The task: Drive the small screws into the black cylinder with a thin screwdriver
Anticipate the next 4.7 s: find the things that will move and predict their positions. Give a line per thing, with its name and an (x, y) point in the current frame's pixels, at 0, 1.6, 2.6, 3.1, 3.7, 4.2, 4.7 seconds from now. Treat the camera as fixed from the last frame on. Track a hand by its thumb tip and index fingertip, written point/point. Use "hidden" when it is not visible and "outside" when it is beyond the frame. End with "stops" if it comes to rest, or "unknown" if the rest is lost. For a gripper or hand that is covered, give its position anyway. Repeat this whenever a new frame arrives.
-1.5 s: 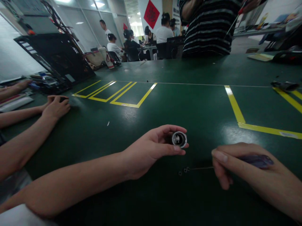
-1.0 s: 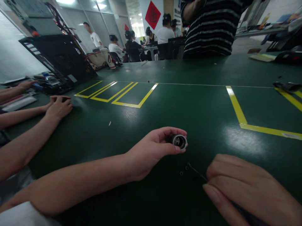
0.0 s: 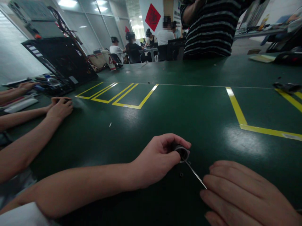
black cylinder with metal rim: (182, 153) (180, 152) (180, 150) (181, 154) (177, 146) stops
thin purple-handled screwdriver: (208, 190) hidden (212, 187) (207, 183) (236, 189) (225, 174) (234, 187)
small black screw: (189, 164) (189, 164) (184, 154) hidden hidden hidden hidden
left hand: (191, 157)/(192, 149) (188, 157)/(192, 147) (186, 157)/(190, 144) (185, 155)/(194, 152) (180, 151)/(189, 142) (182, 153)/(183, 138) (184, 151)/(183, 137)

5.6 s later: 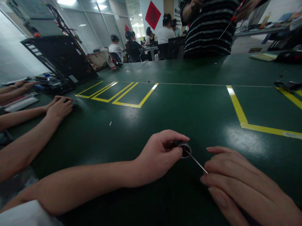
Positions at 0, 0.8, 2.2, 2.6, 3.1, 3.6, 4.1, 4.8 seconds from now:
black cylinder with metal rim: (184, 149) (182, 150) (171, 116) (173, 121) (172, 122) (173, 124) stops
thin purple-handled screwdriver: (208, 174) (207, 175) (212, 126) (206, 140) (199, 135) (203, 141) (198, 132) (194, 132)
left hand: (185, 151)/(193, 142) (180, 147)/(192, 141) (183, 121)/(176, 118) (181, 123)/(176, 122) (183, 126)/(177, 125) (181, 124)/(177, 124) (183, 126)/(177, 125) (182, 126)/(176, 127)
right hand: (215, 184)/(203, 191) (212, 183)/(201, 191) (202, 123)/(197, 126) (196, 138)/(188, 135) (199, 134)/(189, 136) (194, 140)/(187, 140) (202, 129)/(193, 134) (201, 130)/(191, 133)

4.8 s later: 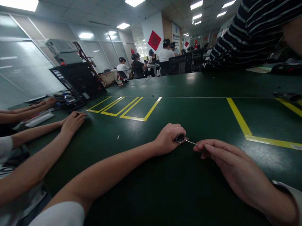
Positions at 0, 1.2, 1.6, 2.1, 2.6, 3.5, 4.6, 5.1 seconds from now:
thin purple-handled screwdriver: (199, 146) (199, 147) (198, 145) (199, 148) (200, 147) (200, 147) (206, 158) (205, 165)
left hand: (188, 140)/(182, 140) (187, 140)/(183, 141) (188, 140)/(183, 140) (188, 140)/(182, 140) (188, 141)/(183, 141) (187, 140)/(183, 140) (191, 144)/(184, 142) (192, 145)/(185, 141)
right hand: (205, 144)/(197, 147) (205, 146)/(197, 149) (206, 144)/(198, 147) (204, 148)/(196, 150) (204, 148)/(196, 150) (205, 145)/(198, 149) (199, 157)/(191, 155) (197, 164)/(189, 161)

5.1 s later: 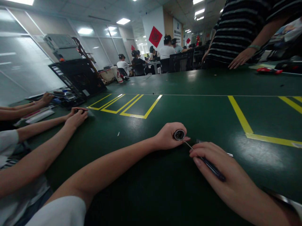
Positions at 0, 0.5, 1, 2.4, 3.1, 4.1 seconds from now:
thin purple-handled screwdriver: (204, 161) (204, 158) (211, 136) hidden (216, 149) (209, 142)
black cylinder with long shaft: (201, 143) (201, 143) (204, 134) outside outside outside
left hand: (192, 141)/(185, 138) (183, 139)/(186, 138) (180, 134)/(184, 138) (184, 136)/(186, 136) (186, 140)/(187, 135) (187, 142)/(189, 138)
right hand: (197, 160)/(189, 157) (199, 161)/(192, 159) (207, 141)/(203, 135) (288, 110)/(285, 110) (216, 145)/(211, 159) (215, 131)/(212, 144)

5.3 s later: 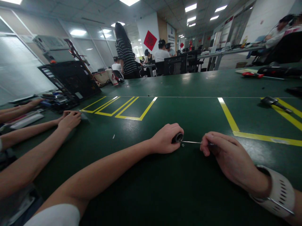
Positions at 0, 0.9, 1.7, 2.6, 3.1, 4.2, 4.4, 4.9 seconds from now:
right hand: (206, 133)/(205, 148) (197, 147)/(196, 153) (199, 142)/(197, 153) (200, 139)/(198, 150) (197, 140)/(193, 148) (198, 139)/(195, 149) (198, 141)/(195, 152) (201, 135)/(197, 143)

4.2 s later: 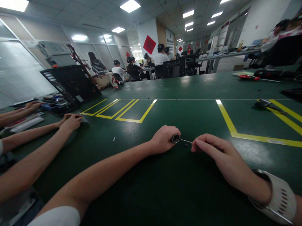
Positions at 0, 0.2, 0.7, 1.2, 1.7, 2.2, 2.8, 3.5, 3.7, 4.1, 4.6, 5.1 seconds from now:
thin purple-handled screwdriver: (197, 144) (196, 146) (194, 143) (210, 138) (202, 148) (199, 144) (197, 141) stops
left hand: (176, 141)/(177, 140) (174, 141)/(177, 141) (177, 141)/(178, 140) (179, 138)/(177, 133) (182, 142)/(181, 138) (182, 143)/(181, 141) (182, 142)/(181, 140) (182, 142)/(180, 140) (182, 142)/(180, 140) stops
right hand: (196, 140)/(193, 150) (196, 142)/(193, 153) (199, 136)/(195, 144) (207, 134)/(206, 138) (197, 145)/(194, 153) (198, 140)/(197, 152) (200, 134)/(198, 143) (199, 136)/(198, 146) (200, 136)/(198, 145) stops

